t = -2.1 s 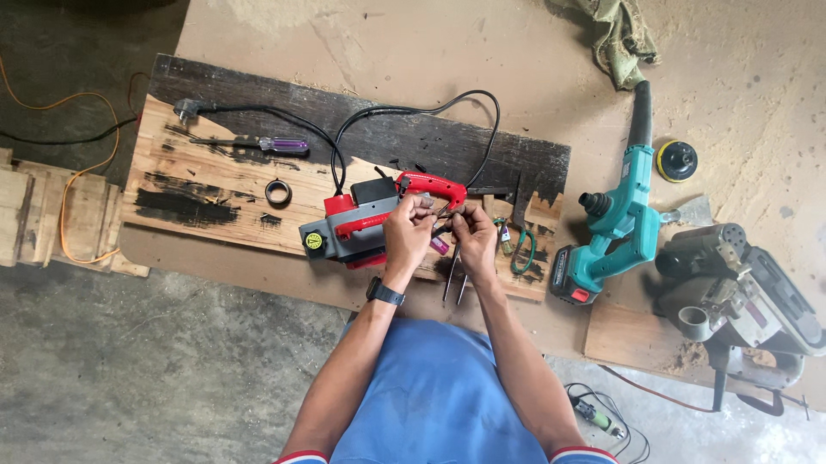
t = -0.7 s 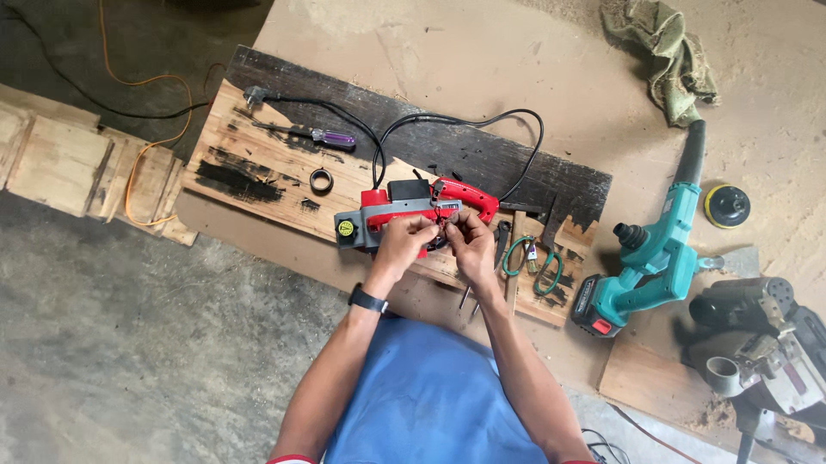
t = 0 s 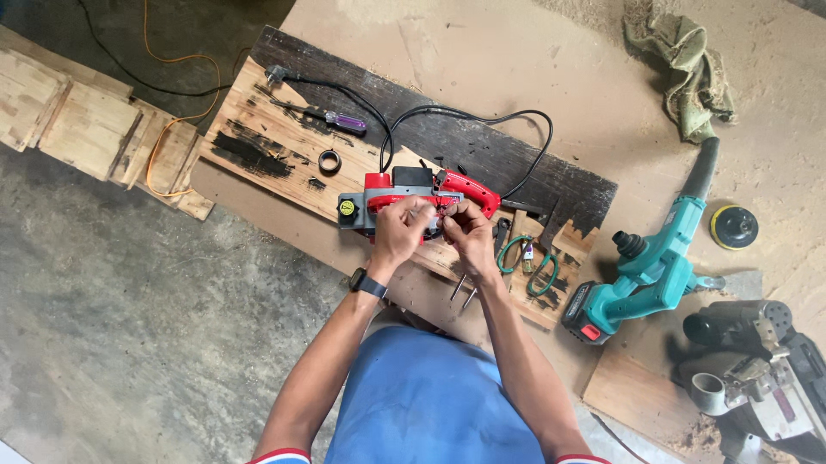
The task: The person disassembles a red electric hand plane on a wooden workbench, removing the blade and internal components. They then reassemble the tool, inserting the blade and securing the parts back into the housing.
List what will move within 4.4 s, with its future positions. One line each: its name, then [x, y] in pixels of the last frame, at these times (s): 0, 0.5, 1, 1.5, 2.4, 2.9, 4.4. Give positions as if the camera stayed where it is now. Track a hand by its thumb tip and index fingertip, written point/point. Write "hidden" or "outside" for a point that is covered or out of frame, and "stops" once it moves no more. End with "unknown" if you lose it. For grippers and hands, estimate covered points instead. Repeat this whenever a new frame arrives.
thin black planer wire: [439, 219] [439, 217] [440, 214] [443, 213] [442, 211] [444, 215] [467, 207]
left hand: [432, 205]/[432, 214] [434, 213]/[432, 219] [423, 180]/[430, 218] [432, 208]/[435, 214] [424, 180]/[424, 209] [436, 220]/[436, 220] [456, 206]/[461, 197]
right hand: [444, 217]/[448, 213] [446, 213]/[443, 221] [445, 215]/[447, 210] [443, 212]/[444, 207] [448, 215]/[449, 210] [445, 219]/[444, 214] [480, 203]/[480, 203]

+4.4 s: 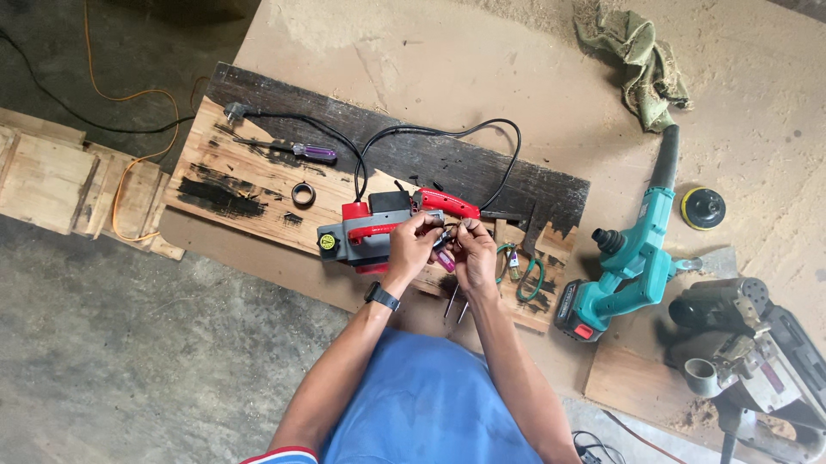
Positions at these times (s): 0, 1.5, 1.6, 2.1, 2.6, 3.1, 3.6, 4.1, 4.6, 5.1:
left hand: [438, 229]/[442, 220] [439, 225]/[444, 223] [438, 225]/[442, 224] [440, 227]/[440, 230] [436, 229]/[436, 240] [439, 232]/[439, 230] [438, 236]/[439, 232] [434, 238]/[438, 232] [436, 231]/[435, 225] [445, 253]/[432, 224]
right hand: [461, 224]/[461, 223] [450, 230]/[451, 224] [450, 231]/[450, 224] [450, 233]/[446, 230] [446, 231]/[437, 231] [452, 236]/[457, 210] [447, 237]/[458, 205] [448, 237]/[457, 206] [444, 234]/[440, 241] [444, 232]/[444, 227]

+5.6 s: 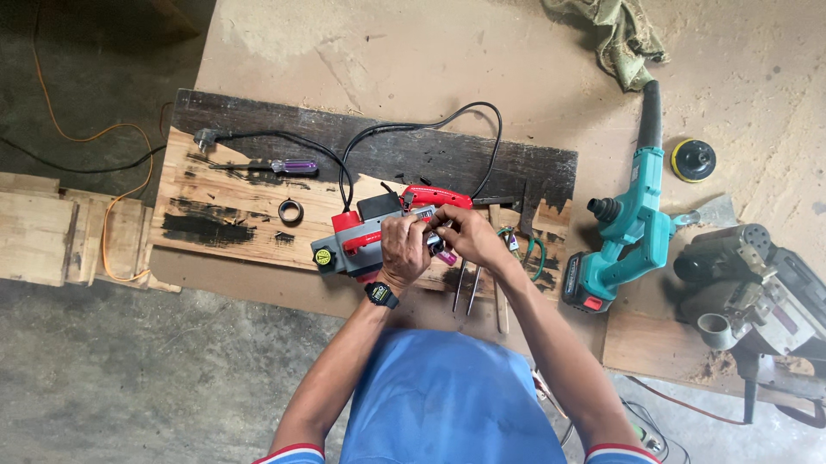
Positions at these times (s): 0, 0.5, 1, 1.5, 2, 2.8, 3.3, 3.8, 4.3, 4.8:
left hand: [426, 232]/[424, 227] [419, 232]/[424, 230] [426, 237]/[432, 236] [442, 233]/[434, 235] [433, 229]/[428, 229] [430, 230]/[437, 226] [427, 230]/[431, 230] [410, 244]/[408, 239] [416, 231]/[419, 232] [420, 238]/[417, 245]
right hand: [439, 231]/[431, 227] [437, 226]/[432, 232] [438, 233]/[440, 236] [449, 231]/[452, 233] [440, 238]/[433, 225] [442, 231]/[436, 221] [439, 237]/[437, 208] [428, 242]/[428, 201] stops

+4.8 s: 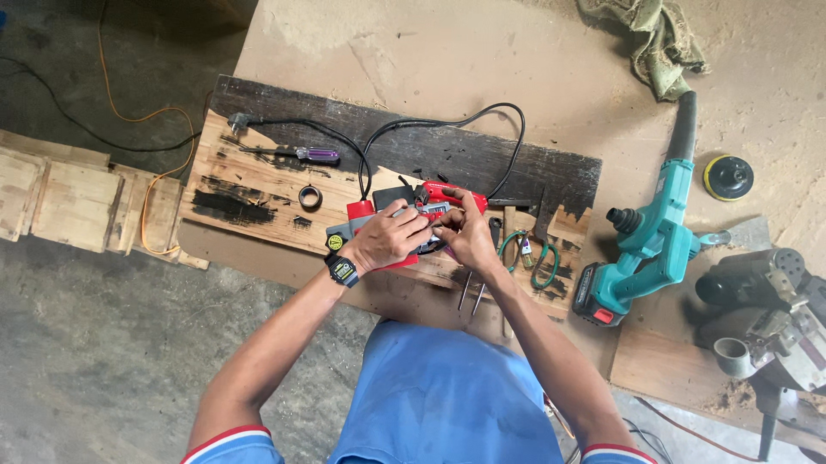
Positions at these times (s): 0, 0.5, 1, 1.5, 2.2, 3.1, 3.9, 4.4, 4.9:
thin black planer wire: [434, 229] [428, 227] [428, 236] [430, 242] [433, 243] [436, 240] [447, 231] [452, 235] [442, 242]
left hand: [425, 228]/[422, 235] [420, 234]/[416, 229] [406, 232]/[410, 240] [419, 244]/[422, 247] [427, 243]/[429, 249] [435, 243]/[432, 242] [443, 237]/[443, 229] [442, 233]/[448, 233] [438, 248]/[442, 243]
right hand: [436, 231]/[441, 190] [427, 230]/[432, 197] [430, 233]/[438, 217] [435, 243]/[441, 225] [439, 242]/[445, 231] [441, 240]/[452, 215] [451, 236]/[453, 211] [456, 235]/[454, 226] [446, 248]/[446, 224]

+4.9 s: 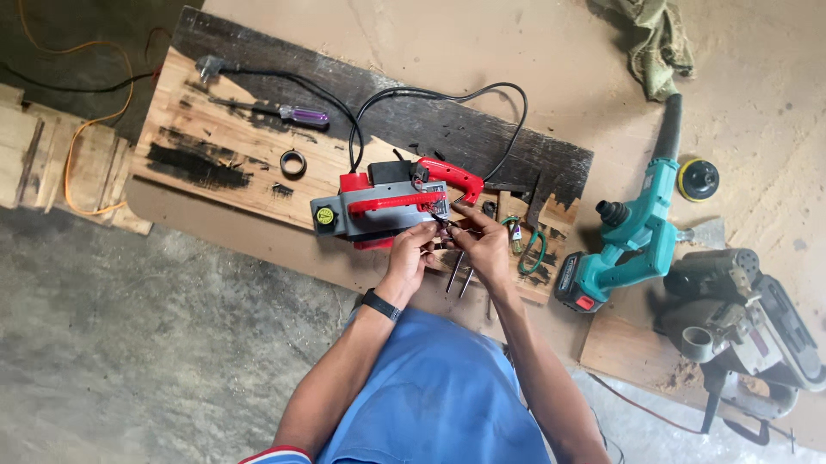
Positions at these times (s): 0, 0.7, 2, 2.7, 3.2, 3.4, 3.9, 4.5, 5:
left hand: [435, 229]/[438, 224] [436, 230]/[437, 229] [448, 219]/[448, 222] [438, 207]/[439, 213] [443, 213]/[442, 215] [438, 212]/[441, 216] [425, 212]/[429, 210] [444, 213]/[440, 215] [443, 215]/[441, 221]
right hand: [451, 231]/[451, 205] [446, 236]/[452, 213] [451, 221]/[449, 206] [449, 238]/[446, 215] [449, 229]/[448, 223] [447, 231]/[446, 226] [451, 227]/[448, 220] [451, 229]/[450, 222] [449, 237]/[448, 228]

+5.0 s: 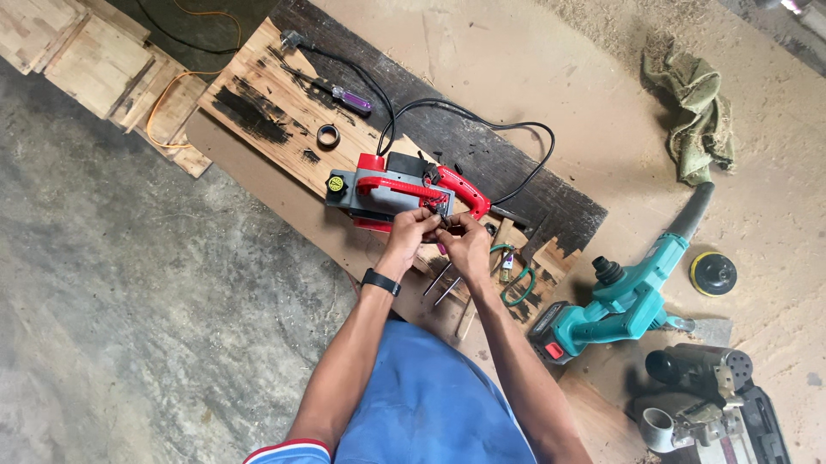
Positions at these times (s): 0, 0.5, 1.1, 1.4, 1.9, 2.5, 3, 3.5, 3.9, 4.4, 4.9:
left hand: [440, 215]/[437, 220] [437, 215]/[438, 219] [445, 207]/[443, 212] [441, 208]/[445, 213] [428, 202]/[441, 210] [444, 213]/[443, 215] [445, 224]/[448, 212] [445, 222]/[449, 212] [447, 223]/[451, 212] [453, 218]/[453, 209] [442, 223]/[448, 215]
right hand: [436, 233]/[438, 225] [439, 231]/[442, 224] [442, 225]/[445, 217] [441, 224]/[444, 217] [444, 222]/[450, 215] [444, 219]/[453, 197] [452, 212]/[441, 209] [443, 208]/[446, 207] [449, 213]/[458, 214] [446, 214]/[444, 200] [452, 219]/[454, 220]

